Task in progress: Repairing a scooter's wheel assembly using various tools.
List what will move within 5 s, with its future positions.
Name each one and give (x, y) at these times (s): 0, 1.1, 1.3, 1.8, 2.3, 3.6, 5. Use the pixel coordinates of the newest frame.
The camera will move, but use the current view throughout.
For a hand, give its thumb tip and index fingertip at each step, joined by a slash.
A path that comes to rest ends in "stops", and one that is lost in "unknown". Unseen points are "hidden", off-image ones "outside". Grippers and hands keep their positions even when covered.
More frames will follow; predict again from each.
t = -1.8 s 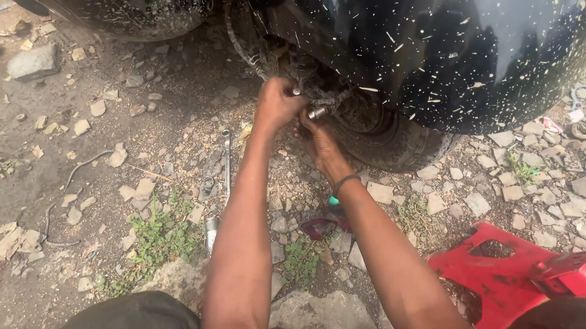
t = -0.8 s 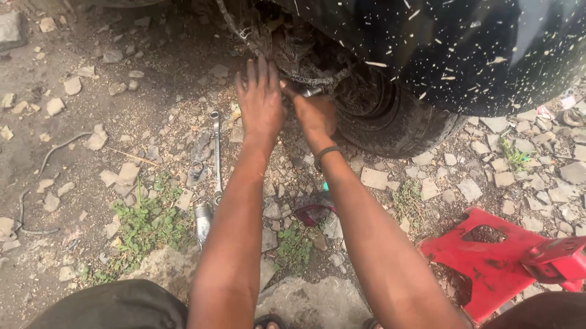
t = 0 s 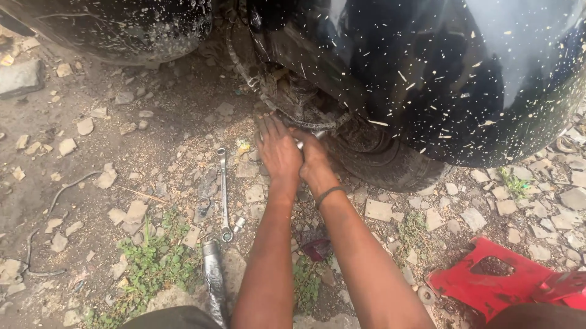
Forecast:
metal socket wrench handle: (300, 144) (310, 155) (302, 151) (245, 209) (222, 246) (257, 271) (290, 220)
large chrome socket: (319, 134) (313, 139) (311, 138) (254, 183) (238, 257) (273, 266) hidden
left hand: (286, 136)/(272, 117) (325, 158)/(325, 155) (315, 153)/(315, 158) (242, 191)/(241, 181) (231, 242)/(229, 250) (266, 252)/(261, 250) (291, 229)/(282, 226)
right hand: (291, 133)/(287, 132) (326, 135)/(319, 138) (324, 134)/(317, 135) (288, 179)/(280, 184) (261, 225)/(263, 227) (279, 207)/(289, 199) (301, 188)/(296, 197)

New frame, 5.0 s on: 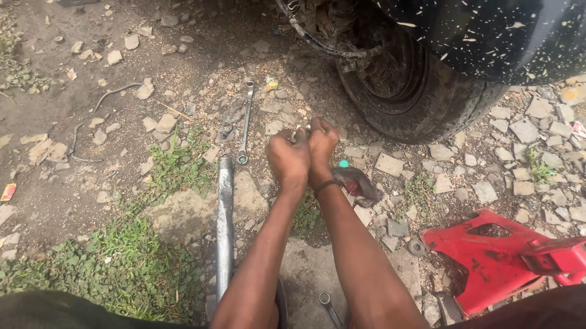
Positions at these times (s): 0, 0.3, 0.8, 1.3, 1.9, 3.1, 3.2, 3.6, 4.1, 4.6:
metal socket wrench handle: (299, 135) (319, 147) (302, 149) (309, 140) (322, 149) (385, 131) (384, 130) (391, 123) (391, 131) (385, 130)
small chrome socket: hidden (219, 52) (268, 104) (297, 136) hidden (371, 121) (370, 121) (376, 114) (384, 127) (382, 127)
left hand: (297, 130)/(290, 131) (204, 62)/(206, 58) (264, 141)/(265, 137) (301, 139)/(300, 134) (319, 129)/(326, 131) (377, 122)/(382, 125) (378, 123)/(381, 122) (377, 118)/(376, 109) (384, 136)/(383, 119) (385, 134)/(382, 120)
right hand: (312, 114)/(307, 123) (308, 131)/(305, 137) (298, 142)/(292, 145) (321, 133)/(307, 135) (343, 128)/(330, 127) (405, 120)/(386, 116) (403, 119)/(384, 117) (402, 118)/(383, 117) (401, 120)/(385, 126) (396, 120)/(384, 131)

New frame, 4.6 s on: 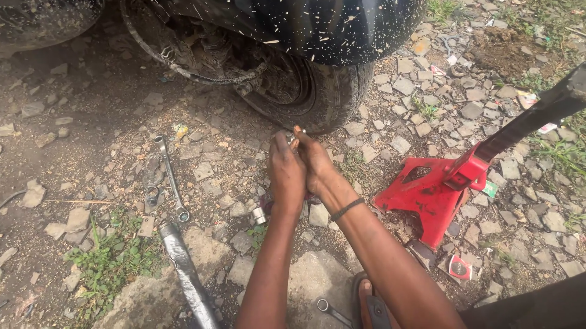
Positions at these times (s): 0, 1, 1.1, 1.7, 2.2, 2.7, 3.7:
metal socket wrench handle: (295, 140) (364, 197) (361, 190) (226, 292) outside (219, 275) (451, 63)
small chrome socket: (290, 139) (374, 182) (373, 176) hidden hidden hidden hidden
red jack stand: (442, 189) (459, 185) (457, 181) (297, 209) outside (23, 243) (144, 133)
left hand: (296, 144)/(287, 133) (491, 156)/(481, 143) (487, 152)/(477, 141) (306, 166)/(288, 152) outside outside outside
right hand: (300, 129)/(294, 141) (331, 162)/(322, 168) (323, 168)/(314, 174) (154, 302)/(152, 316) outside (193, 226)/(211, 238) (454, 33)/(445, 40)

